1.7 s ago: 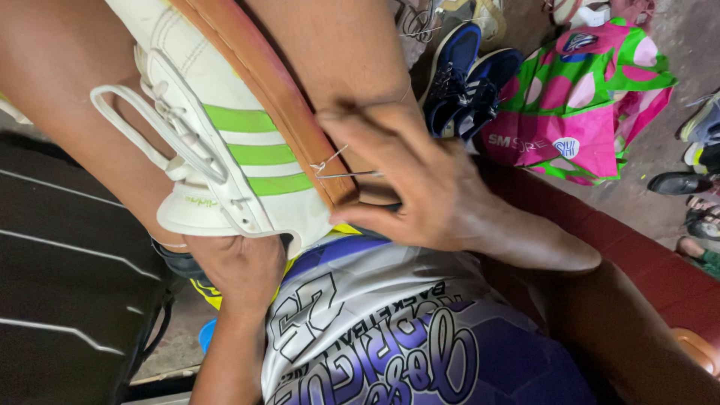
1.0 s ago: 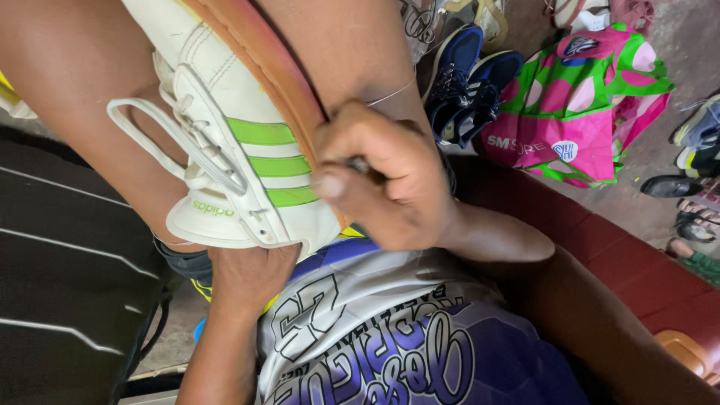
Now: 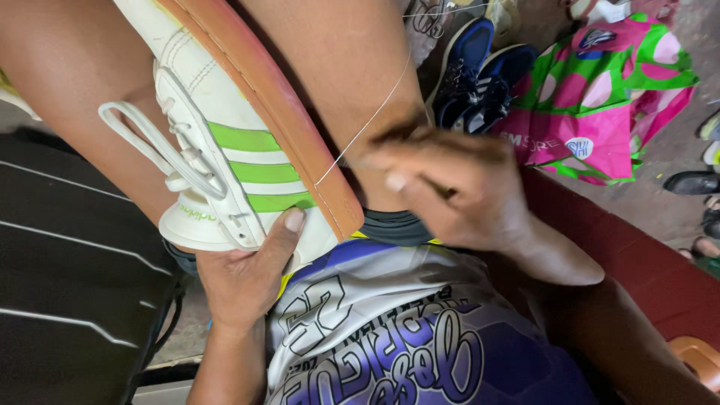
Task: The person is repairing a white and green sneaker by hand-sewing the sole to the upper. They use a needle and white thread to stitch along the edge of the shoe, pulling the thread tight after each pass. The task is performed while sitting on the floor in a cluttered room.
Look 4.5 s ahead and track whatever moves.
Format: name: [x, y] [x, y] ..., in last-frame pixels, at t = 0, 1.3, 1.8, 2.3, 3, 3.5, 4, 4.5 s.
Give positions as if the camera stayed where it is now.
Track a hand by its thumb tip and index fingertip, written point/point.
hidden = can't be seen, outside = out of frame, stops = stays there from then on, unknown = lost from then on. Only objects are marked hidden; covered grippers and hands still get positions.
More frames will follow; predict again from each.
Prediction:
white sneaker with green stripes: [225, 126] [251, 137] [249, 123] [258, 128] [265, 106] [246, 124] [252, 131] [248, 136]
sewing awl with wooden handle: [433, 186] [332, 180] [327, 164] [363, 171] [401, 130] [334, 162] [333, 168] hidden
white thread: [360, 133] [360, 133] [360, 133] [310, 188] [242, 262] [323, 166] [385, 102] [375, 103]
left hand: [295, 220]/[274, 184] [309, 206]/[282, 174] [301, 186]/[274, 167] [315, 218]/[295, 196] [251, 255]/[242, 260] [264, 222]/[284, 234] [285, 232]/[287, 204] [279, 225]/[282, 203]
right hand: [399, 169]/[378, 147] [366, 186]/[335, 168] [343, 174]/[352, 162] [333, 176]/[337, 166] [365, 147]/[375, 149] [335, 175]/[349, 162] [342, 182]/[352, 163] [335, 186]/[337, 166]

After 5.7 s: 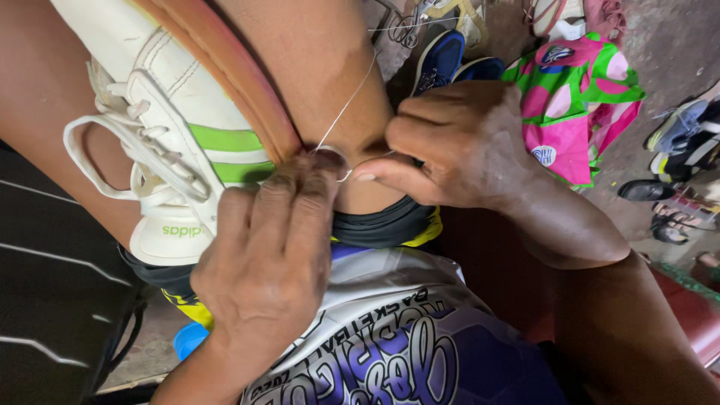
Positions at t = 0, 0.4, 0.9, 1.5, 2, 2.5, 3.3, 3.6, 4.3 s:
white sneaker with green stripes: [197, 126] [197, 126] [201, 117] [201, 125] [231, 133] [225, 129] [231, 128] [225, 124] [220, 145]
sewing awl with wooden handle: [394, 155] [358, 163] hidden hidden [398, 160] [348, 191] [345, 177] [348, 176] [342, 189]
white thread: [335, 126] [308, 176] [319, 165] [349, 144] [351, 167] [320, 186] [316, 182] [318, 175] [318, 184]
left hand: [321, 192]/[317, 177] [270, 215]/[237, 149] [350, 218]/[253, 113] [354, 201]/[255, 106] [232, 278]/[219, 264] [256, 229]/[247, 228] [252, 253]/[236, 236] [271, 217]/[264, 208] [183, 245]/[187, 264]
right hand: [353, 183]/[405, 149] [353, 170]/[362, 154] [360, 132]/[365, 122] [530, 53]/[533, 31] [389, 175]/[365, 122] [289, 238]/[307, 143] [290, 214]/[312, 145] [292, 223]/[305, 131] [303, 248]/[310, 148]

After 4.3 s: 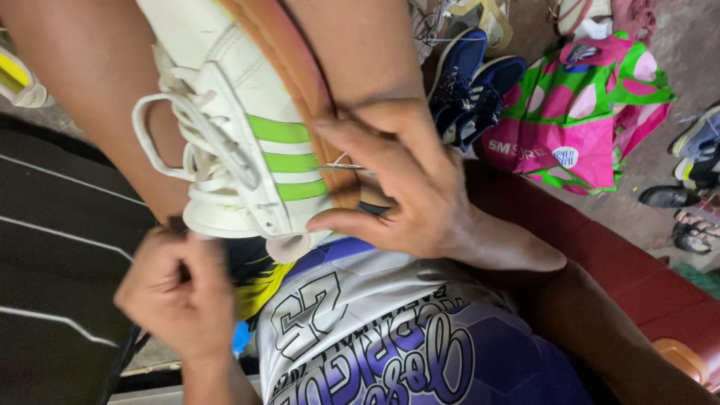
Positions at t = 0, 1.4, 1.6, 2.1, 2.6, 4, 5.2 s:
white sneaker with green stripes: [250, 118] [269, 112] [266, 106] [245, 117] [246, 116] [248, 101] [245, 112]
sewing awl with wooden handle: [366, 171] [359, 176] [354, 179] [386, 170] [435, 124] [478, 17] [343, 150]
white thread: [342, 164] [220, 213] [191, 224] [352, 166] [363, 154] [376, 113] [366, 119]
left hand: [205, 220]/[207, 240] [135, 241]/[128, 242] [268, 228]/[262, 203] [287, 193]/[280, 175] [288, 212]/[285, 180] [311, 194]/[303, 169] [304, 180]/[292, 156]
right hand: [323, 229]/[337, 126] [310, 218]/[316, 152] [307, 227]/[312, 153] [357, 188]/[366, 162] [406, 135]/[408, 148] [464, 53]/[446, 42] [374, 167]/[345, 135]

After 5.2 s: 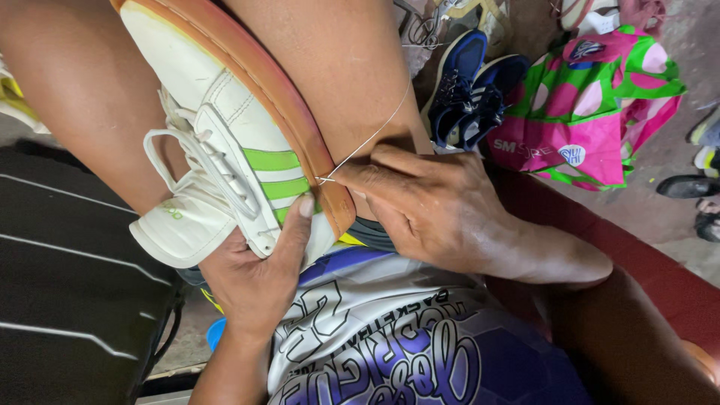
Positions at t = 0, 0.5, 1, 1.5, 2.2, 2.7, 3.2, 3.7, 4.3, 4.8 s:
white sneaker with green stripes: [245, 149] [219, 149] [224, 157] [228, 165] [252, 159] [226, 179] [256, 168] [256, 196] [249, 187] [252, 166]
sewing awl with wooden handle: [340, 181] [324, 179] [326, 181] [317, 184] [362, 180] [390, 171] [402, 165] [352, 197] [342, 191] [365, 172]
white thread: [366, 141] [366, 141] [366, 141] [366, 141] [248, 206] [165, 253] [213, 234] [208, 243] [393, 129] [219, 224]
left hand: [306, 208]/[293, 186] [301, 205]/[288, 181] [304, 207]/[291, 183] [298, 201]/[283, 180] [253, 246]/[243, 241] [239, 268]/[202, 252] [251, 262]/[271, 263] [293, 222]/[296, 200] [292, 219]/[289, 198] [302, 218]/[297, 189]
right hand: [371, 195]/[341, 168] [368, 188]/[335, 167] [361, 186]/[337, 173] [339, 193]/[331, 181] [330, 188]/[328, 178] [356, 174]/[358, 170] [367, 174]/[365, 165] [360, 205]/[357, 190] [376, 206]/[359, 188] [355, 197]/[400, 178]

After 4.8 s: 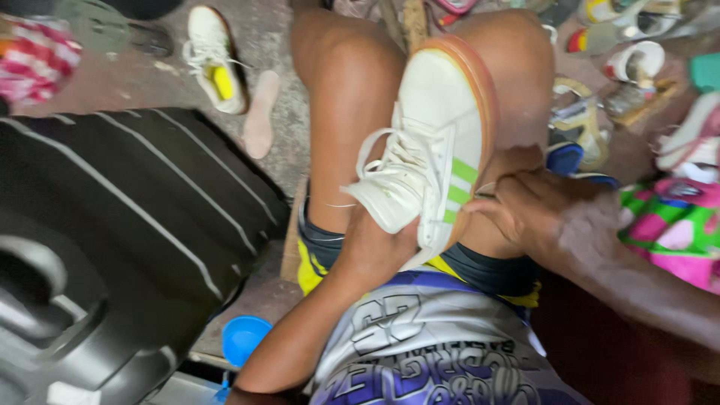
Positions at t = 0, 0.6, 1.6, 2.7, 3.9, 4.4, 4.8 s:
white sneaker with green stripes: [436, 152] [424, 145] [424, 145] [424, 135] [391, 148] [387, 144] [383, 152]
sewing awl with wooden handle: [486, 197] [537, 210] [561, 225] [521, 202] [460, 200] [466, 200] [491, 207]
white thread: [338, 206] [478, 188] [500, 227] [468, 184] [297, 209] [437, 184] [450, 192]
left hand: [415, 220]/[421, 195] [409, 269]/[399, 259] [480, 238]/[509, 177] [488, 223]/[477, 134] [260, 203]/[245, 235] [388, 220]/[384, 197] [388, 221]/[376, 194]
right hand: [469, 214]/[514, 209] [497, 205]/[546, 208] [515, 229]/[521, 220] [538, 210]/[538, 181] [399, 216]/[452, 161] [414, 229]/[461, 147] [443, 232]/[474, 157]

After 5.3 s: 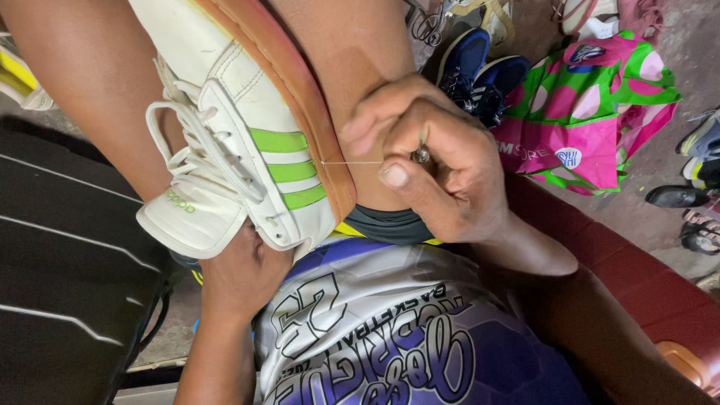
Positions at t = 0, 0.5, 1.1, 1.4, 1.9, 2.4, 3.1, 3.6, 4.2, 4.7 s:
white sneaker with green stripes: [250, 129] [287, 126] [256, 133] [259, 140] [250, 139] [249, 136] [257, 138] [249, 134] [267, 137] [265, 128]
sewing awl with wooden handle: [421, 155] [429, 124] [439, 90] [446, 121] [349, 175] [334, 163] [321, 162] [311, 155] [380, 155] [386, 149]
white thread: [353, 163] [366, 116] [378, 112] [360, 139] [364, 107] [364, 107] [364, 107] [364, 107] [104, 243] [198, 255]
left hand: [289, 225]/[281, 193] [317, 214]/[307, 197] [318, 219]/[310, 183] [290, 224]/[284, 191] [291, 217]/[279, 182] [299, 211]/[281, 178] [302, 195]/[289, 175] [297, 186]/[279, 168] [100, 264]/[105, 265] [215, 255]/[203, 260]
right hand: [378, 163]/[394, 170] [285, 186]/[309, 189] [440, 109]/[410, 113] [433, 123]/[423, 87] [372, 182]/[346, 161] [362, 175]/[338, 151] [348, 170]/[329, 155] [319, 161]/[325, 155] [338, 163]/[339, 156] [352, 159]/[336, 149]

